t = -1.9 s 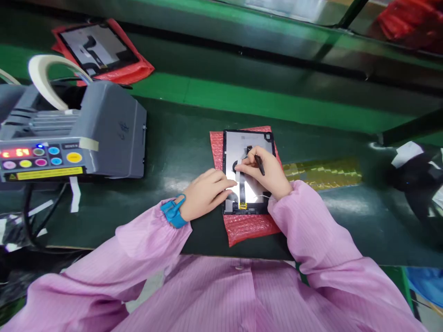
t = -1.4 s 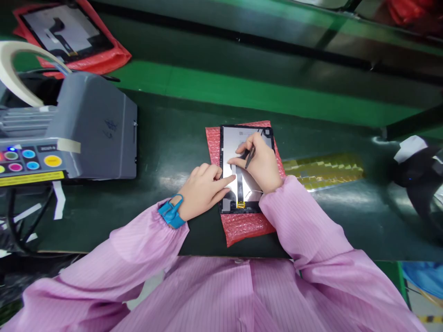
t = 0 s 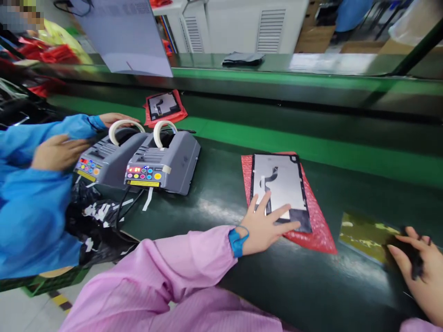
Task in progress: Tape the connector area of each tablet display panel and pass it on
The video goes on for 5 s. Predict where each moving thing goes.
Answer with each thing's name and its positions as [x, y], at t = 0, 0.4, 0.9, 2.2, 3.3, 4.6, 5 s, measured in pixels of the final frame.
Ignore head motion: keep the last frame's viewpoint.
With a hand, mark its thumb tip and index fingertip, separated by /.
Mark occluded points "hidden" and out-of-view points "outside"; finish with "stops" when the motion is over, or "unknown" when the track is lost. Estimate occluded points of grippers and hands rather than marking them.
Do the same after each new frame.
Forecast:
tablet display panel on red bubble wrap: [280, 192] [246, 126] [152, 66] stops
black tweezers: [414, 258] [395, 241] [327, 212] hidden hidden hidden hidden
white tape strip: [262, 186] [243, 129] [238, 127] hidden hidden hidden hidden
left hand: [278, 232]/[296, 223] [286, 131]/[279, 113] [307, 219]/[319, 203] unknown
right hand: [386, 249]/[386, 240] [380, 237]/[382, 232] [322, 205]/[320, 199] unknown

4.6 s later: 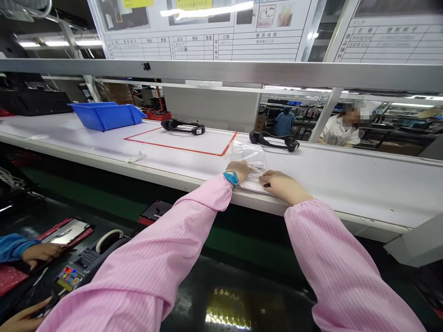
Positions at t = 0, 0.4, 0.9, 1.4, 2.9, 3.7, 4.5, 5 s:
black tweezers: [267, 184] [272, 177] [261, 173] hidden outside hidden outside outside
yellow film sheet: hidden [254, 170] [250, 169] [247, 168] [269, 249] outside [281, 302] outside
left hand: [250, 177]/[248, 169] [246, 171]/[244, 163] [243, 158]/[242, 162] [243, 160]/[243, 162] [251, 176]/[252, 170] [220, 326]/[233, 321] outside [210, 325]/[220, 323]
right hand: [265, 184]/[260, 187] [271, 176]/[260, 176] [262, 165]/[254, 167] [250, 170]/[248, 171] [319, 313]/[301, 306] outside outside outside

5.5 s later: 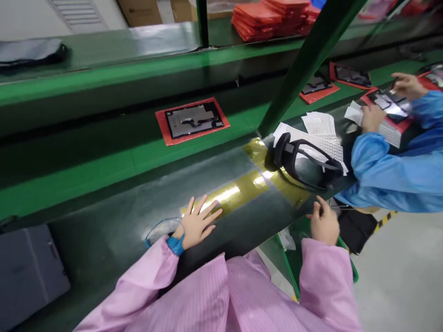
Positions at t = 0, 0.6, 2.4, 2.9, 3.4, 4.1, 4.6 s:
tablet display panel on red bubble wrap: [193, 120] [193, 120] [147, 185] [174, 202] [175, 201] [180, 198] [182, 197]
black tweezers: [320, 209] [244, 208] [148, 230] [237, 193] stops
left hand: [212, 226]/[221, 212] [186, 243]/[192, 228] unknown
right hand: [317, 203]/[315, 200] [233, 207]/[238, 205] [131, 225]/[136, 224] [227, 196]/[231, 191] [231, 190]/[231, 188] [228, 188]/[237, 191] [225, 190]/[236, 193]

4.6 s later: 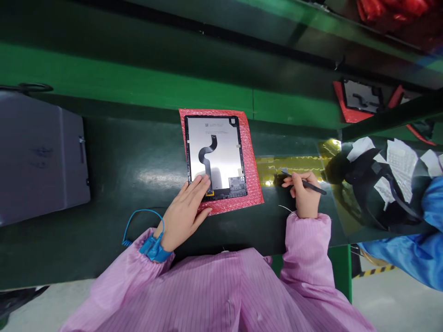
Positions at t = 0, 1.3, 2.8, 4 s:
tablet display panel on red bubble wrap: [216, 158] [207, 156] [205, 159] [195, 161]
black tweezers: [306, 184] [238, 205] [250, 201] [238, 159]
white tape strip: outside outside outside [198, 175]
left hand: [209, 206]/[211, 178] [200, 205]/[211, 188] [203, 208]/[217, 191] [201, 200]/[212, 195]
right hand: [293, 172]/[297, 180] [221, 195]/[228, 204] [243, 190]/[247, 199] [204, 169]/[230, 163]

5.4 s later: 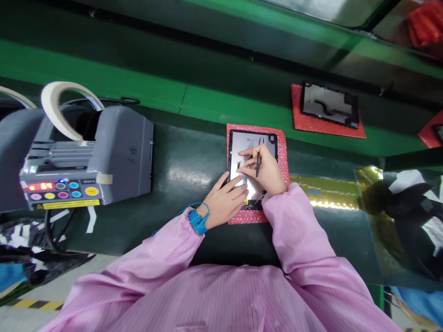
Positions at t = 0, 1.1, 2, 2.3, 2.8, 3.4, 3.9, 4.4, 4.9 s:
tablet display panel on red bubble wrap: [253, 169] [192, 78] [84, 39] stops
tablet display panel on red bubble wrap: [329, 104] [308, 95] [267, 175] [269, 174] [262, 170] [257, 168] [257, 168] [256, 167] [257, 172]
black tweezers: [258, 159] [338, 109] [338, 207] [334, 209] [329, 216] [280, 216] [277, 217] [287, 214] [293, 215]
white tape strip: [244, 177] [188, 85] [191, 77] stops
white tape strip: [91, 219] [91, 219] [91, 219] [91, 219] [91, 219] [91, 219] [91, 219] [91, 219] [91, 208]
left hand: [243, 201]/[249, 194] [224, 107]/[214, 89] [236, 178]/[225, 158] [233, 205]/[249, 192] [247, 208]/[253, 188] [239, 210]/[249, 197] [239, 210]/[250, 196] [239, 209]/[253, 202] [84, 215]/[116, 224]
right hand: [237, 167]/[255, 159] [334, 120]/[331, 117] [332, 195]/[324, 197] [317, 198]/[322, 204] [312, 204]/[319, 212] [263, 205]/[269, 213] [259, 206]/[266, 213] [273, 202]/[277, 212] [282, 204]/[285, 212]

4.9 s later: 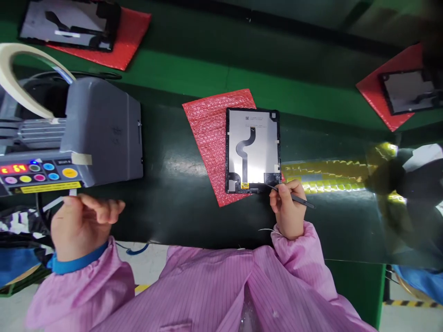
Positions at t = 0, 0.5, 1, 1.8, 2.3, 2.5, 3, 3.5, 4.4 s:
tablet display panel on red bubble wrap: [253, 151] [253, 151] [249, 146] [248, 128] [175, 22] stops
tablet display panel on red bubble wrap: [407, 91] [407, 91] [407, 91] [407, 91] [367, 70] [329, 45] [245, 125] [241, 133] [235, 146]
black tweezers: [292, 196] [268, 189] [258, 141] [333, 121] [366, 96] [333, 82] [408, 167] [341, 183] [268, 195]
white tape strip: [73, 194] [232, 208] [234, 159] [200, 87] [175, 33] stops
left hand: [60, 200]/[101, 209] [251, 215]/[258, 208] [231, 177]/[239, 173] [238, 175]/[252, 158] [264, 102]/[269, 87] [293, 138]/[294, 109] [232, 130]/[225, 125] unknown
right hand: [280, 185]/[284, 194] [237, 197]/[257, 191] [233, 147]/[252, 146] [330, 124]/[331, 114] [361, 100]/[355, 101] [324, 85]/[326, 84] [414, 146]/[368, 141] [326, 170]/[328, 177] [249, 185]/[256, 195]

